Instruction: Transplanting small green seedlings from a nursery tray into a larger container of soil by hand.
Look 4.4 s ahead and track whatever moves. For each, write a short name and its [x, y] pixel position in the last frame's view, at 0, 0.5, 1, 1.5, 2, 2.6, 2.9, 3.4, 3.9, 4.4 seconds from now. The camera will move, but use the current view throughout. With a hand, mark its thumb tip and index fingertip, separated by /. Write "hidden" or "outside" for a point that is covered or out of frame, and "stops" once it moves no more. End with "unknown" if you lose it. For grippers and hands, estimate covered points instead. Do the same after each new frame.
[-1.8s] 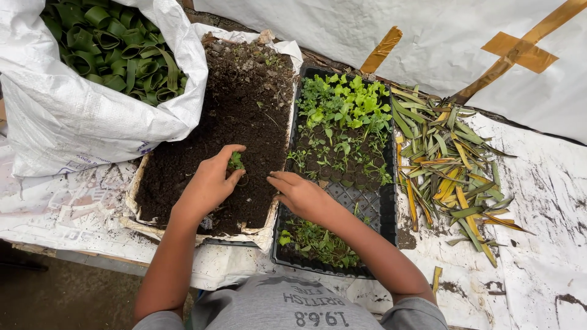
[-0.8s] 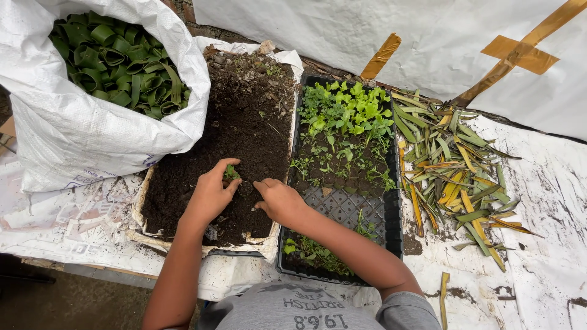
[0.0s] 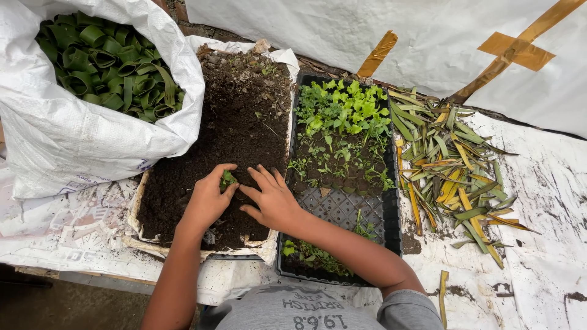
small seedling in a rolled leaf pot: [235, 185] [236, 188] [251, 169] [243, 151] [249, 164] [256, 161] [250, 158] [246, 155] [250, 159] [246, 155]
left hand: [235, 183]/[234, 164] [232, 178]/[226, 164] [236, 171]/[223, 156] [248, 146]/[250, 142] [252, 168]/[260, 158] [253, 157]/[260, 155] [255, 157]/[258, 153] [244, 149]/[254, 149] [250, 153]/[255, 155] [246, 146]/[253, 147]
right hand: [242, 205]/[241, 185] [238, 203]/[242, 180] [248, 178]/[254, 164] [246, 192]/[257, 161] [255, 191]/[251, 186] [269, 157]/[259, 150] [267, 166]/[264, 160] [254, 196]/[250, 191] [265, 162]/[256, 147] [255, 196]/[252, 190]

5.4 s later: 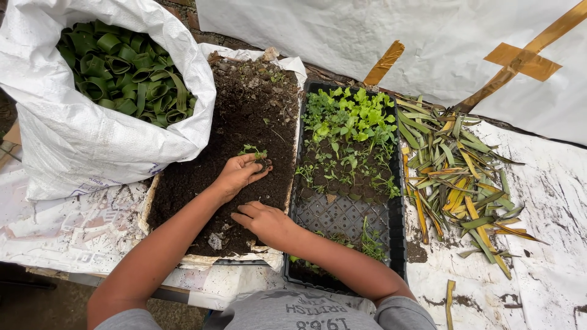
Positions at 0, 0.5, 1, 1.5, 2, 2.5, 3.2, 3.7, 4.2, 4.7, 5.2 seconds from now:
left hand: [261, 167]/[263, 156] [261, 164]/[261, 155] [261, 163]/[257, 155] [259, 163]/[261, 154] [259, 162]/[262, 153] [261, 160]/[256, 152] [258, 159]/[260, 154] [262, 159]/[256, 155] [259, 163]/[257, 153] [259, 152]/[257, 151] [262, 156]/[260, 154]
right hand: [245, 225]/[235, 214] [274, 190]/[279, 179] [297, 167]/[297, 153] [294, 185]/[298, 162] [290, 189]/[294, 167] [294, 173]/[295, 167] [285, 160]/[289, 155] [262, 180]/[262, 171] [260, 202]/[258, 193] [268, 181]/[271, 158] [259, 205]/[255, 197]

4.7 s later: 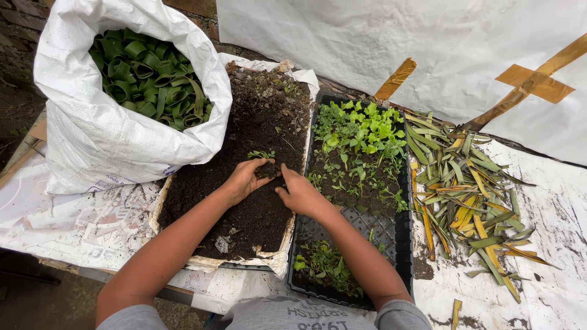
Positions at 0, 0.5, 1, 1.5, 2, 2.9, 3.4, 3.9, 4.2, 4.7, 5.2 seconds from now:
left hand: [270, 158]/[268, 158] [273, 162]/[270, 160] [269, 161]/[274, 163] [277, 175]/[278, 161] [277, 172]/[275, 164] [275, 165]/[274, 161] [273, 166]/[274, 161] [274, 170]/[275, 163] stops
right hand: [277, 187]/[281, 165] [266, 212]/[262, 203] [281, 175]/[274, 156] [274, 179]/[279, 162] [269, 179]/[277, 164] [278, 172]/[280, 163] [286, 166]/[285, 165] [279, 184]/[280, 164] [275, 184]/[275, 164] stops

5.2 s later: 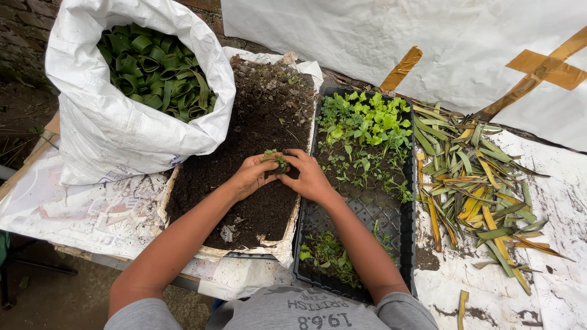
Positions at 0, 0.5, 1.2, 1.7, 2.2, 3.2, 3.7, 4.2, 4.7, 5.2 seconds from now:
small seedling in a rolled leaf pot: [278, 164] [282, 162] [346, 183] [339, 194] [337, 200] [341, 196] [340, 194] stops
left hand: [280, 166]/[283, 155] [279, 163]/[283, 154] [286, 175]/[291, 167] [286, 177]/[291, 169] [287, 177]/[292, 170] [278, 176]/[279, 167] [218, 108]/[220, 96] [185, 113]/[187, 95] [159, 102]/[173, 92] [192, 96]/[196, 87]
right hand: [280, 175]/[280, 156] [280, 174]/[283, 155] [337, 185]/[345, 174] [333, 200]/[340, 193] [332, 208]/[338, 198] [333, 208]/[340, 202] [327, 207]/[342, 211] [309, 209]/[313, 191] [309, 207]/[315, 183] [318, 204]/[316, 207]

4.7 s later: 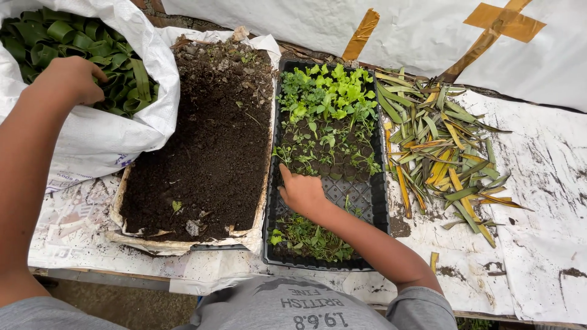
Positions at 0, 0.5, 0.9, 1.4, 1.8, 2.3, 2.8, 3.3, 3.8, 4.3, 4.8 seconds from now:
rolled green leaf pot: hidden hidden hidden [214, 142] [218, 144] [214, 159] [205, 144] [213, 153] [217, 155] stops
left hand: [92, 96]/[109, 82] [131, 85]/[135, 74] [158, 85]/[165, 66] [216, 139]/[222, 124] [219, 131]/[225, 124] [215, 170]/[223, 148] [212, 153]/[214, 133] [218, 162]/[219, 143] [222, 165]/[224, 138] [225, 166]/[222, 131] [224, 165]/[225, 139]
right hand: [279, 189]/[283, 164] [290, 184]/[288, 187] [278, 181]/[281, 175] [224, 207]/[226, 169] [231, 189]/[225, 176] [242, 165]/[237, 152] [202, 204]/[202, 174] [230, 191]/[223, 180] [235, 151]/[235, 140] [231, 150]/[220, 135] [231, 154]/[231, 138]

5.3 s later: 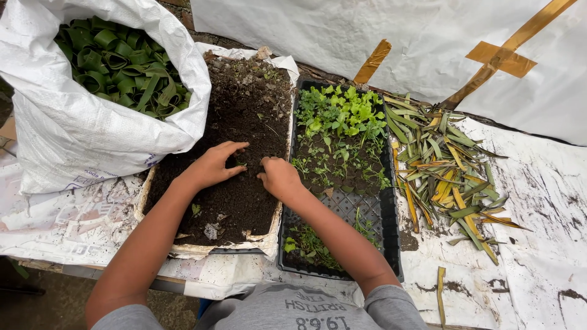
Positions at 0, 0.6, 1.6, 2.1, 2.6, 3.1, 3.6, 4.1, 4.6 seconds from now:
left hand: [243, 167]/[248, 143] [243, 168]/[247, 142] [238, 172]/[243, 154] [243, 172]/[249, 158] stops
right hand: [262, 175]/[265, 163] [257, 168]/[247, 156] [257, 167]/[250, 148] [265, 161]/[249, 141] [313, 138]/[307, 134] [338, 249]/[335, 239] [378, 228]/[372, 220] [362, 227]/[365, 228] [349, 224]/[332, 214]

